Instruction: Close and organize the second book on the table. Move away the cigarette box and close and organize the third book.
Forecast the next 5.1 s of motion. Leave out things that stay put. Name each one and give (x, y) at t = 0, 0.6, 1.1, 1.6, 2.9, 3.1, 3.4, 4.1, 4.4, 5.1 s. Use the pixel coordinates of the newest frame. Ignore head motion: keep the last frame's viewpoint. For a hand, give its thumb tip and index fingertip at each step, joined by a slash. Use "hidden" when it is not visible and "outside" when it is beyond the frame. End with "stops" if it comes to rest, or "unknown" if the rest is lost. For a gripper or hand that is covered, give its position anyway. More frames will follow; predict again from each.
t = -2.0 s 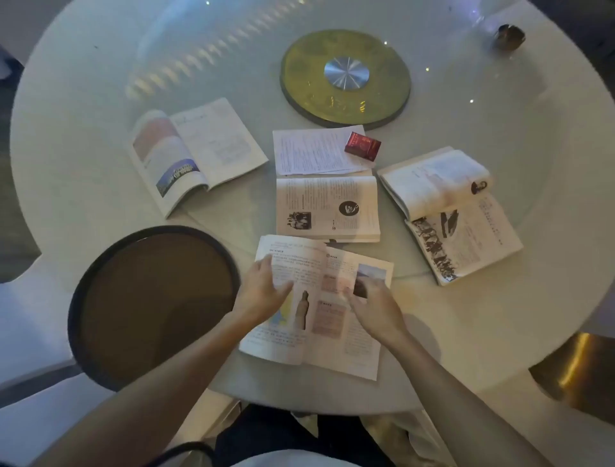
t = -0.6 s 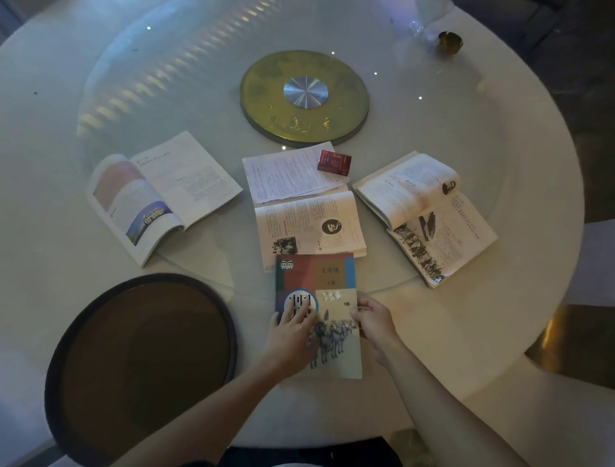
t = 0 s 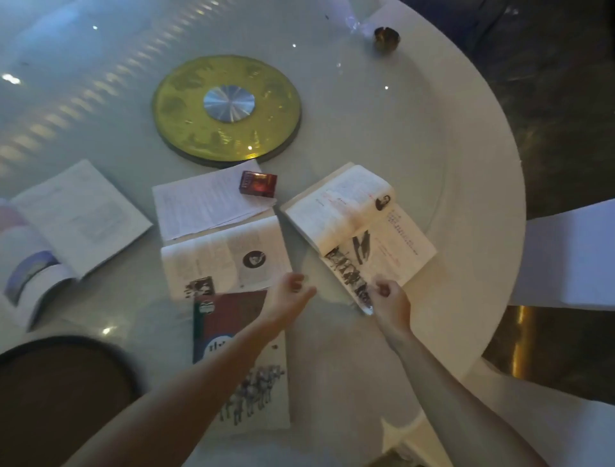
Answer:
Chinese history textbook with yellow cover: (358, 234) (360, 234) (368, 245) (365, 258) (318, 309) (275, 338) (249, 376) (246, 360) (243, 355) (243, 339)
left hand: (315, 286)/(304, 278) (324, 233)/(311, 234) (331, 246)/(326, 244) (329, 259)/(318, 254) (257, 327)/(258, 317) (224, 360)/(223, 352) (201, 406)/(198, 402) (199, 373)/(196, 376) (188, 351)/(186, 357) (235, 188)/(228, 186)
right hand: (368, 285)/(371, 285) (417, 250)/(418, 243) (415, 283)/(421, 291) (405, 297)/(401, 304) (334, 326)/(336, 303) (298, 353)/(297, 335) (275, 388)/(276, 372) (285, 354)/(284, 364) (289, 326)/(291, 342) (277, 192)/(278, 202)

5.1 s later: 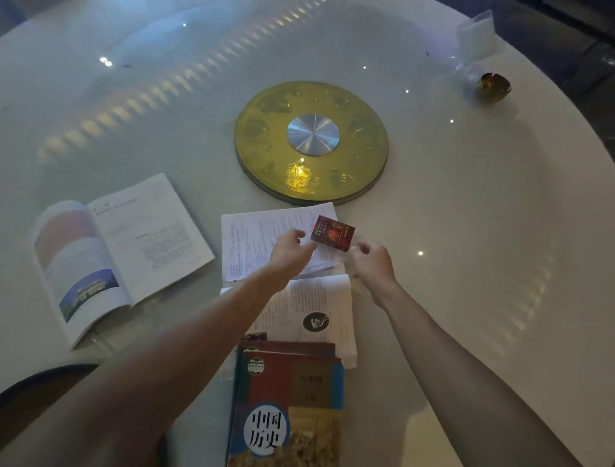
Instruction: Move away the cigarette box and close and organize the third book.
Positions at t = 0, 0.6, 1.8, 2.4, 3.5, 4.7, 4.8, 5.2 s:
world history textbook with warship cover and red back: (286, 281) (286, 281) (285, 277) (282, 232) (280, 270) stops
red cigarette box: (332, 233) (376, 241) (379, 249) stops
left hand: (313, 239)/(302, 231) (358, 248)/(361, 239) (231, 251)/(231, 252) (225, 226)/(224, 219) (234, 269)/(228, 265) (266, 313)/(260, 268) (262, 307)/(236, 264) (240, 271)/(231, 277)
right hand: (356, 250)/(354, 261) (392, 256)/(387, 251) (334, 257)/(341, 253) (333, 231)/(331, 219) (337, 274)/(334, 271) (295, 296)/(313, 271) (318, 280)/(335, 271) (334, 282)/(336, 280)

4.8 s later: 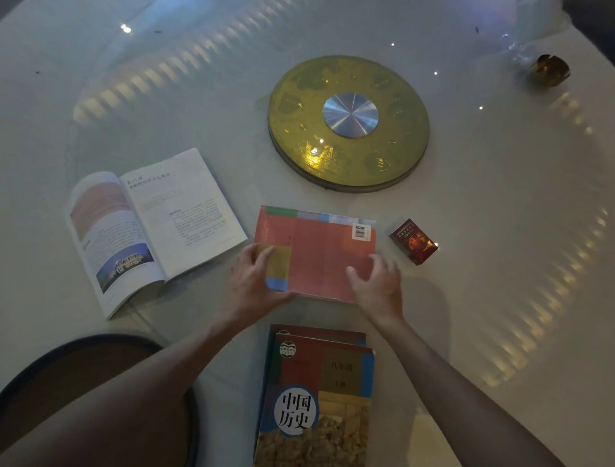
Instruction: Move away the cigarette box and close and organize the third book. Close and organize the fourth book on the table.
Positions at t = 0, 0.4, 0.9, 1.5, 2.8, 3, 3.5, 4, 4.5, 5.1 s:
history textbook with horse statues on the cover: (319, 333) (319, 333) (319, 333) (319, 333) (319, 333) (319, 333) (318, 346) (268, 336) (280, 276) hidden
Chinese history textbook with yellow cover: (316, 404) (316, 404) (316, 404) (316, 404) (316, 404) (316, 404) outside (326, 457) (318, 394) (314, 390)
world history textbook with warship cover and red back: (315, 254) (314, 257) (316, 252) (347, 293) (311, 461) (314, 465) (314, 460) (318, 408) (325, 338) (319, 332)
left hand: (294, 294)/(269, 248) (273, 256)/(262, 261) (276, 249)/(275, 245) (279, 278)/(284, 269) (266, 444)/(272, 432) (271, 435)/(268, 433) (268, 436)/(270, 415) (275, 382)/(275, 358) (282, 313)/(285, 306) (280, 318)/(279, 299)
right hand: (351, 269)/(368, 262) (367, 273)/(368, 271) (331, 303)/(347, 262) (383, 300)/(377, 281) (357, 455)/(362, 458) (358, 456)/(365, 465) (360, 446)/outside (366, 381)/(374, 404) (366, 336)/(365, 351) (363, 339)/(358, 340)

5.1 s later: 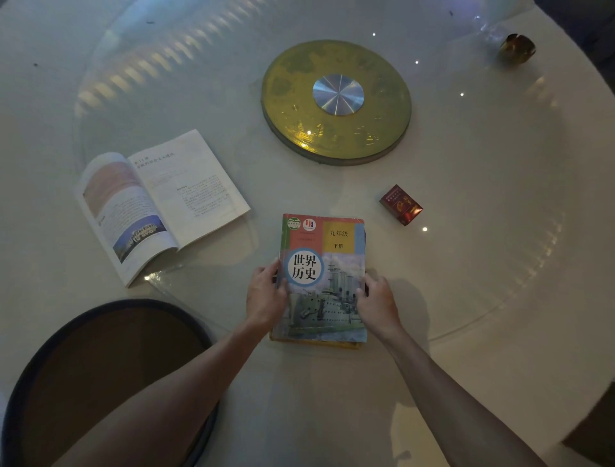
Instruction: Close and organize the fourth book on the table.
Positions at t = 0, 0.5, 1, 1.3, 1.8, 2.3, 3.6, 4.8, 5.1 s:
world history book with plain beige cover: (159, 203) (159, 203) (159, 203) (159, 203) (159, 203) (162, 202) (183, 257) (210, 268) (240, 257)
left hand: (285, 275)/(283, 260) (283, 281)/(284, 270) (282, 288)/(281, 285) (280, 291)/(277, 290) (175, 226)/(163, 224) (117, 237)/(97, 253) (131, 278)/(120, 259) (177, 286)/(184, 272) (203, 276)/(220, 253)
right hand: (361, 289)/(357, 291) (359, 302)/(353, 290) (361, 298)/(355, 303) (363, 300)/(357, 309) (259, 210)/(271, 198) (219, 201)/(238, 192) (246, 282)/(252, 274) (246, 292)/(249, 305) (287, 274)/(283, 268)

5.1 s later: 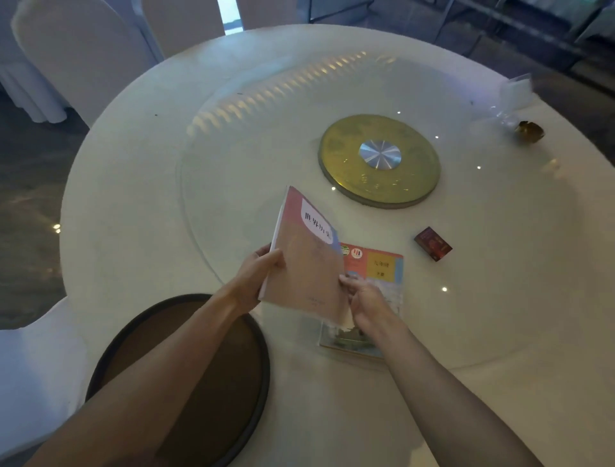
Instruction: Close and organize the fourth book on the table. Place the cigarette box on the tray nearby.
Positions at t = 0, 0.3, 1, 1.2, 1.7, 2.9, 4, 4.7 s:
world history book with plain beige cover: (306, 262) (364, 278) (366, 299) stops
red cigarette box: (432, 244) (432, 244) (432, 244) (432, 244) (432, 244) (436, 243) (258, 290) (213, 344)
left hand: (286, 266)/(298, 253) (331, 285)/(327, 285) (329, 303)/(325, 302) (327, 307)/(326, 314) (325, 305)/(326, 312) (422, 233)/(412, 223) (241, 299)/(236, 298) (201, 357)/(196, 353)
right hand: (340, 282)/(338, 276) (396, 290)/(398, 287) (399, 314)/(390, 309) (396, 316)/(388, 309) (394, 316)/(387, 315) (446, 258)/(447, 251) (271, 289)/(270, 286) (220, 331)/(228, 323)

